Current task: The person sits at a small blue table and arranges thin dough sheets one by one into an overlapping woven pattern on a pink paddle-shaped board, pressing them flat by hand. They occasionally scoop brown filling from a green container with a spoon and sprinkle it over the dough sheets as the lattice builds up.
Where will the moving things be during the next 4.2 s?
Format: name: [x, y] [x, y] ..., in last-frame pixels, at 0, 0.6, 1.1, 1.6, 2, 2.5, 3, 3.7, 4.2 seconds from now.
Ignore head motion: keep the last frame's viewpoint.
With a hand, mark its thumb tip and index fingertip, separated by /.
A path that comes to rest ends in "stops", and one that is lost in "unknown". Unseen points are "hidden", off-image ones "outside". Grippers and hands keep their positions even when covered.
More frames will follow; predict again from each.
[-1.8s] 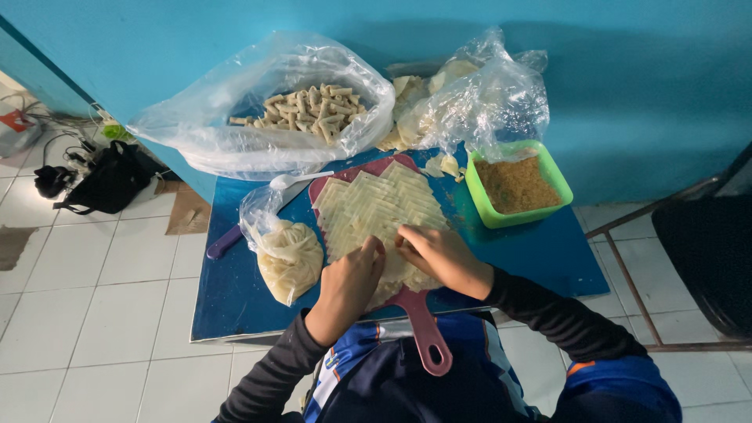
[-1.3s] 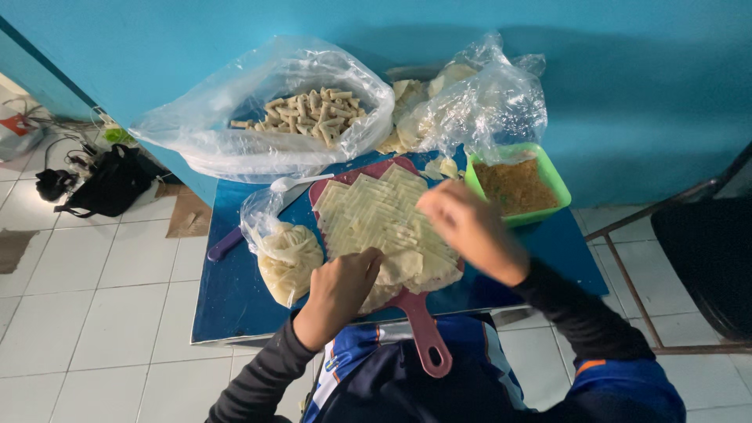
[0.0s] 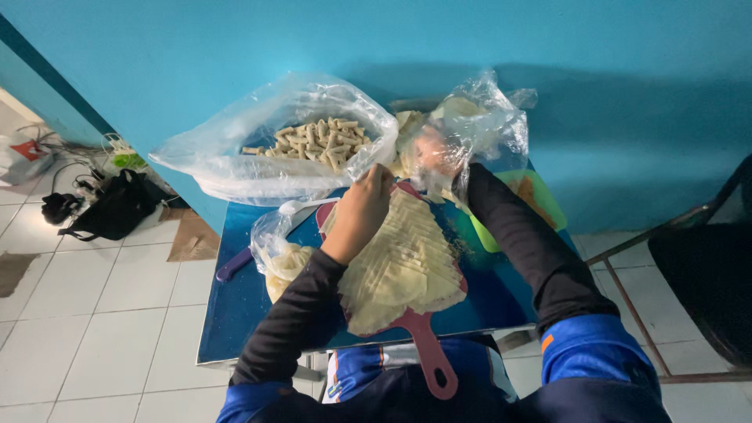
small stack of thin dough sheets: hidden hidden [446, 140] [407, 172] [381, 180] [392, 199] [400, 206] [394, 219] [394, 225]
crumpled clear bag of dough sheets: [470, 129] [474, 128] [474, 131] [457, 139] stops
left hand: [390, 179]/[386, 177] [389, 196]/[386, 193] [378, 198]/[377, 193] [380, 206]/[392, 197] [384, 190]/[395, 188] [388, 197]/[391, 190] [393, 208]/[398, 201] [386, 200]/[394, 206] [389, 203]/[390, 213]
right hand: [393, 156]/[398, 143] [386, 159]/[391, 144] [439, 134]/[431, 124] [442, 171]/[425, 162] [403, 193]/[398, 178] [405, 198]/[404, 173] [414, 192]/[409, 181] [406, 211]/[404, 200] [404, 214]/[400, 199]

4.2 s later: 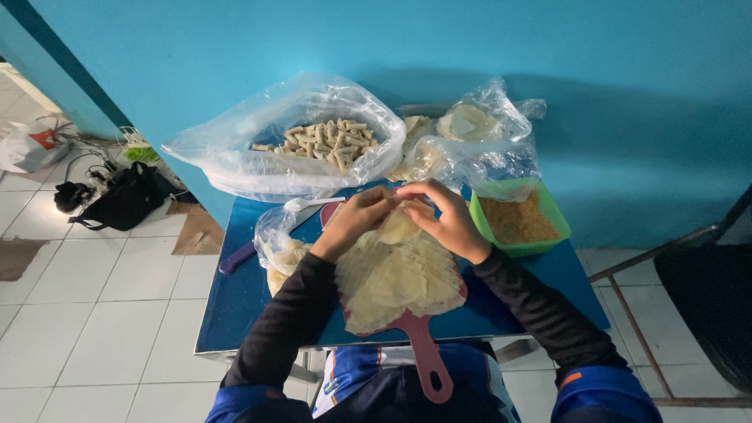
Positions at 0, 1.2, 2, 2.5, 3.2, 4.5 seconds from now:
small stack of thin dough sheets: [398, 222] [393, 280] [395, 288] [395, 288] [391, 272] [390, 274]
left hand: [394, 199]/[394, 209] [385, 284]/[375, 266] [388, 290]/[387, 268] [386, 290]/[388, 270] [372, 264]/[376, 245] [375, 265]/[382, 266]
right hand: [409, 210]/[406, 195] [410, 283]/[395, 244] [408, 285]/[396, 252] [407, 287]/[395, 256] [397, 283]/[390, 262] [400, 269]/[405, 257]

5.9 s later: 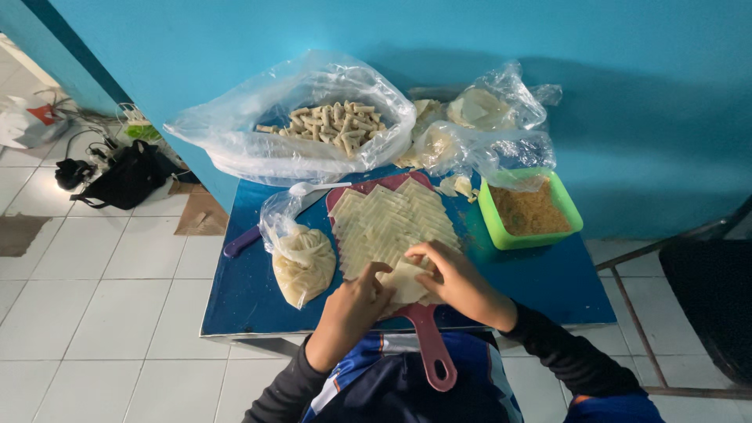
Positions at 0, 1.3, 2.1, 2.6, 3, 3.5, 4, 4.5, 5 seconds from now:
white plastic spoon: [315, 187] [315, 187] [315, 187] [315, 187] [315, 187] [315, 187] [310, 190] [311, 190] [343, 116]
small stack of thin dough sheets: [404, 281] [423, 274] [513, 172] [440, 162] [454, 129] [460, 132] stops
crumpled clear bag of dough sheets: [490, 122] [490, 122] [490, 122] [473, 133] [474, 120] stops
left hand: [392, 290]/[387, 272] [380, 288]/[369, 246] [391, 280]/[379, 239] [369, 278]/[362, 253] [333, 282]/[329, 266] [301, 278]/[268, 267] [312, 276]/[304, 255] [331, 265]/[308, 242] [313, 270]/[306, 250]
right hand: [417, 279]/[407, 254] [412, 284]/[404, 264] [526, 171]/[518, 160] [448, 152]/[453, 151] [439, 126]/[452, 86] [338, 210]/[331, 207] [325, 189]/[322, 191] [317, 185]/[318, 182] [356, 144]/[357, 140]

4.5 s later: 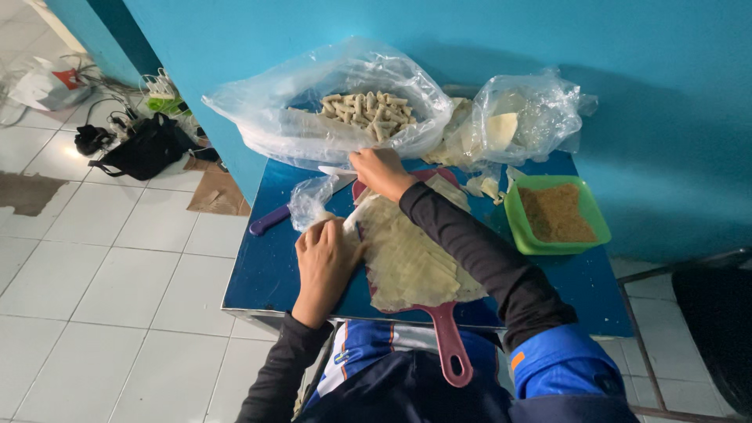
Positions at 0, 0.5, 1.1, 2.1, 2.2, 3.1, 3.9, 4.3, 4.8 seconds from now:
white plastic spoon: [343, 170] [393, 95] [466, 222] [452, 205] [453, 206] [453, 204] [463, 201] stops
small plastic bag of pale paste: [325, 223] [333, 227] [334, 226] [335, 248] [338, 251] [344, 247] [348, 250] stops
left hand: [362, 245]/[342, 219] [343, 248]/[339, 227] [358, 249]/[357, 235] [386, 264]/[384, 256] [390, 269]/[389, 259] [414, 265]/[409, 258] [424, 272]/[417, 261] [431, 263]/[422, 259] [427, 272]/[438, 255]
right hand: [353, 164]/[356, 162] [410, 122]/[411, 118] [472, 243]/[470, 238] [458, 231]/[455, 227] [459, 232]/[455, 227] [464, 226]/[459, 222] [471, 224]/[467, 219] stops

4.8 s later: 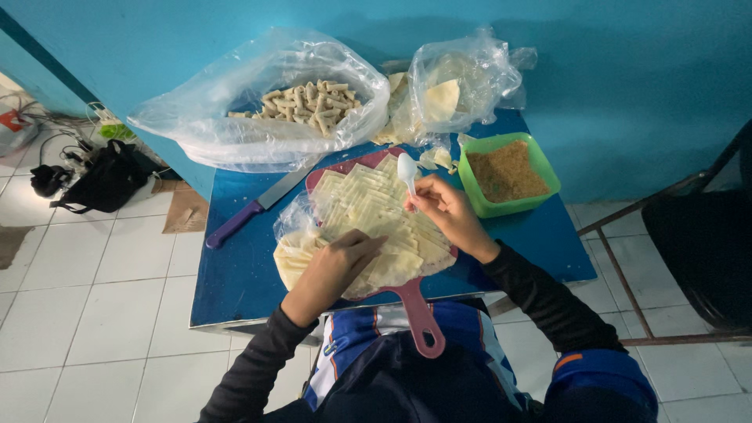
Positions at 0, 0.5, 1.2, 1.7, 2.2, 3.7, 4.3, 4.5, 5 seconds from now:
white plastic spoon: [409, 177] [409, 178] [404, 200] [398, 228] [399, 223] [392, 220] [403, 209] [406, 222] [404, 243]
left hand: [376, 258]/[384, 239] [373, 253]/[383, 239] [374, 248]/[382, 232] [378, 239]/[381, 231] [383, 235]/[384, 229] [320, 223]/[302, 200] [288, 242]/[261, 232] [289, 251]/[283, 241] [381, 287]/[390, 266]
right hand: [416, 200]/[411, 196] [416, 200]/[411, 197] [427, 203]/[420, 200] [427, 217]/[407, 215] [433, 214]/[407, 210] [423, 215]/[406, 208] [425, 210]/[417, 198] [432, 221]/[416, 207] [428, 243]/[413, 233]

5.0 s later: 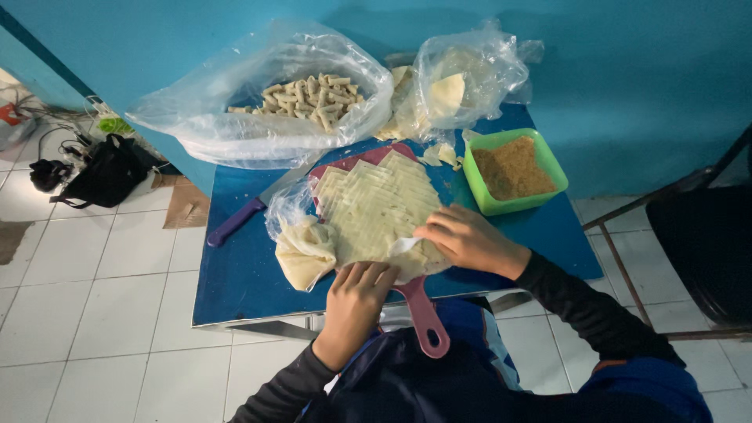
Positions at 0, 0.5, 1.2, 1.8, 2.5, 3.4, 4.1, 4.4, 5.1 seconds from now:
white plastic spoon: [408, 243] [397, 223] [397, 203] [400, 195] [390, 207] [387, 183] [385, 192] [379, 200] [377, 178]
left hand: [385, 288]/[394, 267] [385, 285]/[395, 266] [388, 277]/[393, 267] [387, 278]/[393, 267] [386, 280]/[395, 265] [388, 272]/[359, 217] stops
right hand: [433, 243]/[417, 233] [422, 227]/[410, 216] [418, 205]/[411, 198] [417, 196]/[413, 190] [411, 209]/[401, 201] [401, 185]/[396, 181] [406, 196]/[398, 190] [403, 208]/[391, 198] [396, 184]/[388, 176]

